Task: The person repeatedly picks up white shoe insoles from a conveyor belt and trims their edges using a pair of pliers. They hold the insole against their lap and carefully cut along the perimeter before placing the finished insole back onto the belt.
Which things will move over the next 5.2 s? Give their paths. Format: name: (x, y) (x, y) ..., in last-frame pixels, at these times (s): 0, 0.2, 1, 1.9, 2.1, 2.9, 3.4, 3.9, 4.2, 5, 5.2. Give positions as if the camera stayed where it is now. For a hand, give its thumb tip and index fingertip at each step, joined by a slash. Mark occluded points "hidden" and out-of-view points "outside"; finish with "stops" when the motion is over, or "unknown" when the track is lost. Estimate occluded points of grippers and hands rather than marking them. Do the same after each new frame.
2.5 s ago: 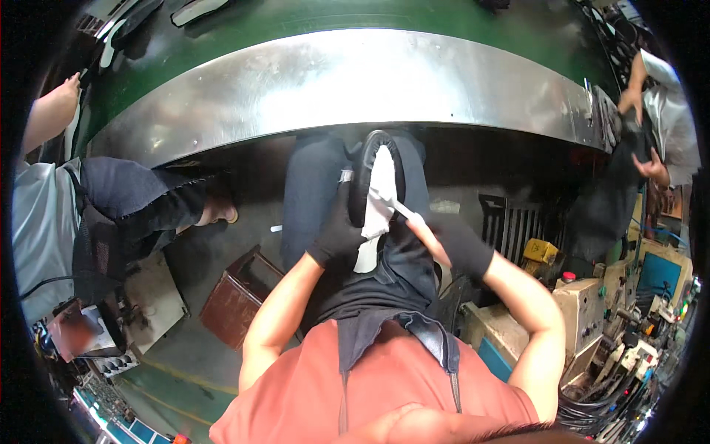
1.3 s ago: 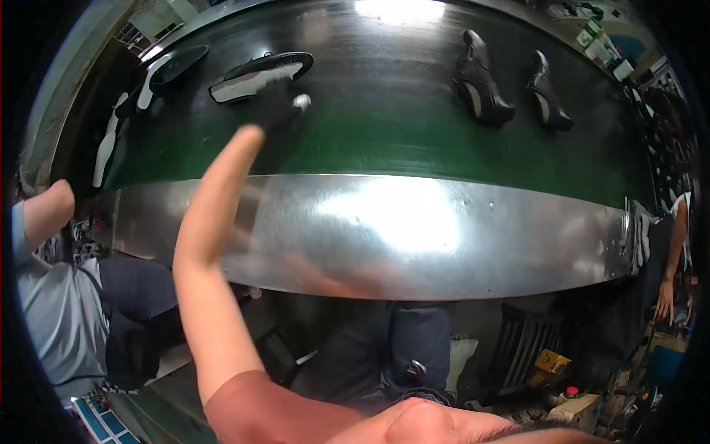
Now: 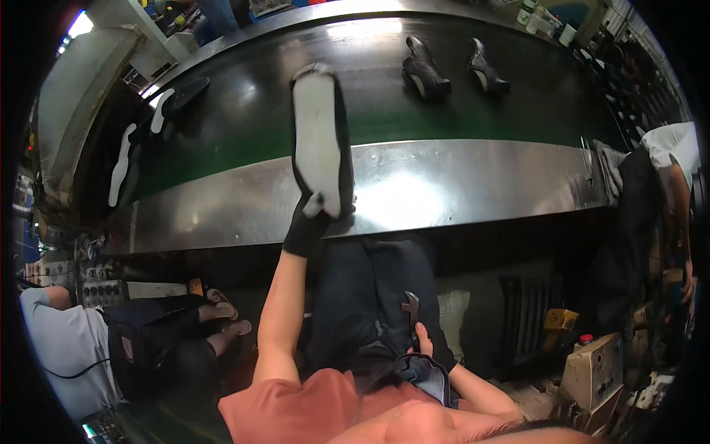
metal lasting pliers: (413, 313) (424, 306) (407, 286) hidden hidden (407, 292) (397, 304) (397, 315) (400, 326) (392, 341) (426, 344)
black shoe with white insole: (321, 142) (331, 258) (361, 295) (359, 340) (360, 344) (381, 298) (385, 295) (377, 300) (388, 292) (386, 296) (342, 329)
left hand: (316, 186)/(334, 180) (340, 282)/(347, 264) (367, 254)/(367, 246) (368, 365)/(366, 316) (379, 372)/(372, 320) (390, 315)/(360, 284) (366, 279)/(372, 269) (372, 334)/(356, 307) (376, 316)/(372, 305) (374, 347)/(357, 313) (322, 353)/(314, 312)
right hand: (419, 323)/(407, 332) (428, 320)/(416, 338) (408, 309)/(400, 314) (392, 379)/(389, 368) (401, 384)/(401, 372) (410, 299)/(420, 308) (407, 304)/(417, 325) (407, 326)/(413, 325) (408, 344)/(418, 347) (406, 353)/(416, 345) (435, 357)/(445, 355)

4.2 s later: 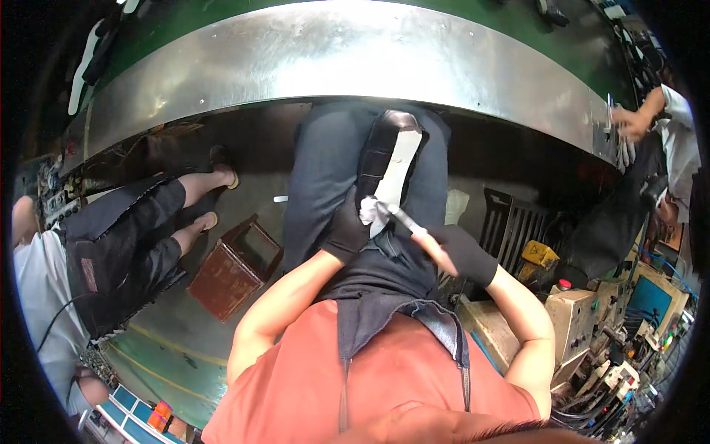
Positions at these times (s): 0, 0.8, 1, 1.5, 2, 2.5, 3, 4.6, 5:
metal lasting pliers: (405, 220) (391, 237) (431, 246) (427, 229) (408, 220) (404, 216) (424, 193) (427, 213) (425, 214)
black shoe with white insole: (390, 175) (394, 176) (345, 208) (409, 180) (395, 168) (383, 167) (398, 171) (389, 128) outside
left hand: (371, 203)/(365, 189) (365, 242)/(348, 196) (307, 249)/(302, 188) (392, 222)/(373, 182) (375, 192)/(365, 167) (352, 156)/(386, 162) (385, 173)/(373, 150) (423, 131)/(406, 92) (425, 178)/(435, 153)
right hand: (415, 244)/(421, 249) (406, 254)/(419, 246) (442, 266)/(450, 264) (443, 246)/(442, 248) (421, 227)/(436, 227) (415, 226)/(426, 228) (442, 214)/(456, 204) (432, 230)/(412, 247) (432, 226)/(415, 245)

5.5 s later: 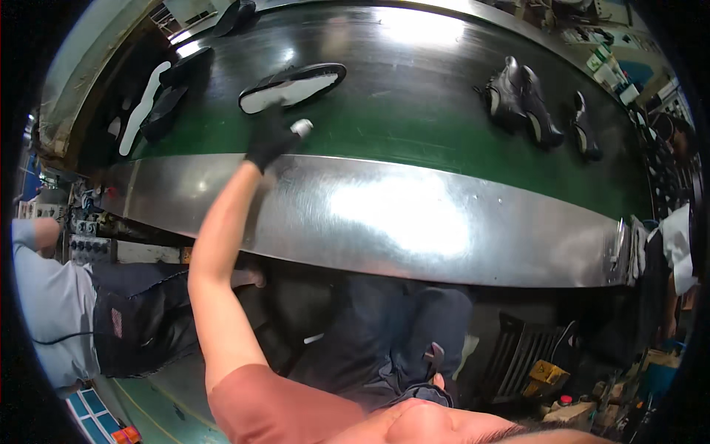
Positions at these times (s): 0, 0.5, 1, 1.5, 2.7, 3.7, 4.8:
metal lasting pliers: (435, 359) (438, 357) (440, 355) (419, 361) hidden (412, 340) (409, 374)
black shoe with white insole: (292, 89) (301, 87) (364, 322) (411, 396) (383, 388) (400, 356) (397, 349)
left hand: (315, 125)/(295, 99) (311, 116)/(278, 105) (296, 259)/(298, 214) (416, 303)/(428, 304) (380, 373)/(392, 340) (398, 349)/(380, 319) (385, 362)/(382, 349)

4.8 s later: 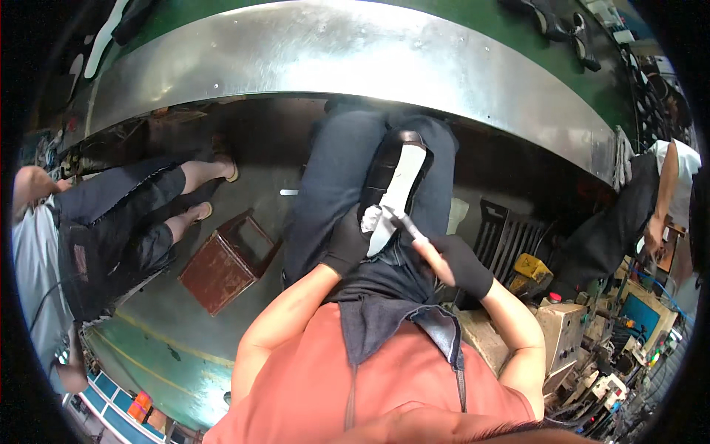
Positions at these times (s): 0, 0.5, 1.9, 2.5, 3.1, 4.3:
metal lasting pliers: (408, 226) (405, 235) (393, 250) (424, 211) (419, 219) (430, 209)
black shoe with white insole: (394, 191) (385, 200) (389, 163) (408, 180) (399, 174) (400, 184)
left hand: (377, 221)/(372, 208) (345, 253)/(339, 199) (383, 197)/(364, 165) (382, 164)/(402, 176) (391, 175)/(373, 150) (406, 216)/(384, 157)
right hand: (415, 246)/(422, 258) (416, 252)/(428, 246) (389, 278)/(406, 262) (440, 226)/(434, 236) (438, 241)/(454, 242) (433, 231)/(425, 247)

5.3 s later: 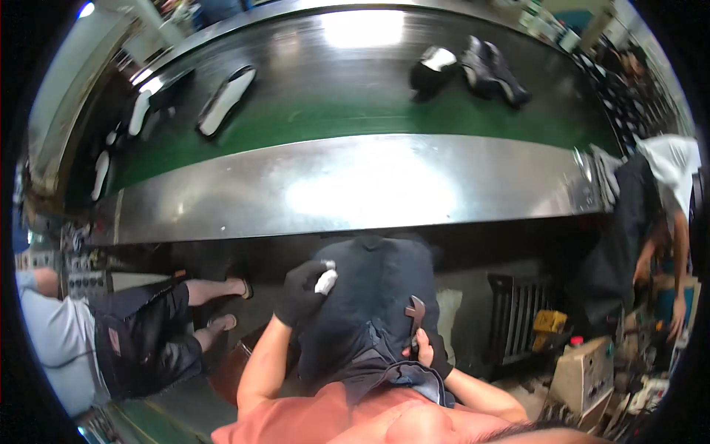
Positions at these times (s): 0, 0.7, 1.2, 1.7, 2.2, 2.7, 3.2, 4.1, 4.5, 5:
metal lasting pliers: (416, 317) (419, 326) (410, 314) (428, 313) (392, 305) (398, 309) (377, 329) (404, 313) (404, 285) (412, 299)
black shoe with white insole: (226, 100) (242, 98) (247, 143) (368, 330) (365, 326) (371, 318) (346, 310) (364, 316) (369, 310) (374, 294)
left hand: (334, 276)/(331, 267) (251, 129)/(224, 119) (212, 191)/(219, 180) (386, 301)/(386, 286) (353, 261)/(373, 255) (357, 266)/(376, 252) (328, 297)/(363, 280) (356, 291)/(357, 276) (377, 306)/(359, 285) (396, 323)/(364, 289)
right hand: (419, 330)/(411, 346) (424, 333)/(412, 353) (413, 328)/(404, 344) (431, 326)/(416, 342) (399, 321)/(377, 328) (407, 322)/(393, 331) (375, 352)/(376, 353) (402, 337)/(399, 349) (412, 298)/(410, 311) (417, 310)/(430, 300)

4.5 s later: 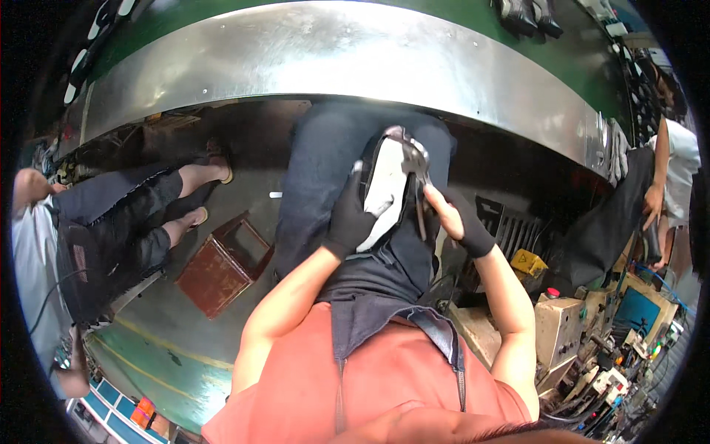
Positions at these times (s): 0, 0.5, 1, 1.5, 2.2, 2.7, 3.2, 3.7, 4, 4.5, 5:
metal lasting pliers: (419, 172) (419, 193) (432, 183) (401, 234) (374, 289) (435, 234) (383, 219) (373, 237) (401, 199) (400, 198) (380, 205)
black shoe with white insole: (385, 189) (399, 172) (398, 165) (384, 193) (388, 188) (371, 183) (391, 171) (368, 158) (380, 172) (387, 173) (386, 171)
left hand: (382, 192)/(362, 166) (400, 216)/(371, 169) (395, 166)/(373, 139) (342, 230)/(351, 217) (385, 249)/(356, 197) (382, 195)/(351, 148) (377, 223)/(352, 181) (352, 184)/(343, 167) (343, 154)/(380, 171) (361, 169)/(371, 162) (388, 212)/(379, 156)
right hand: (428, 188)/(419, 205) (423, 206)/(438, 198) (451, 197)/(470, 193) (410, 249)/(413, 251) (387, 293)/(404, 271) (442, 254)/(440, 267) (399, 228)/(418, 227) (392, 244)/(411, 236) (416, 214)/(414, 228) (423, 214)/(434, 210) (394, 237)/(411, 224)

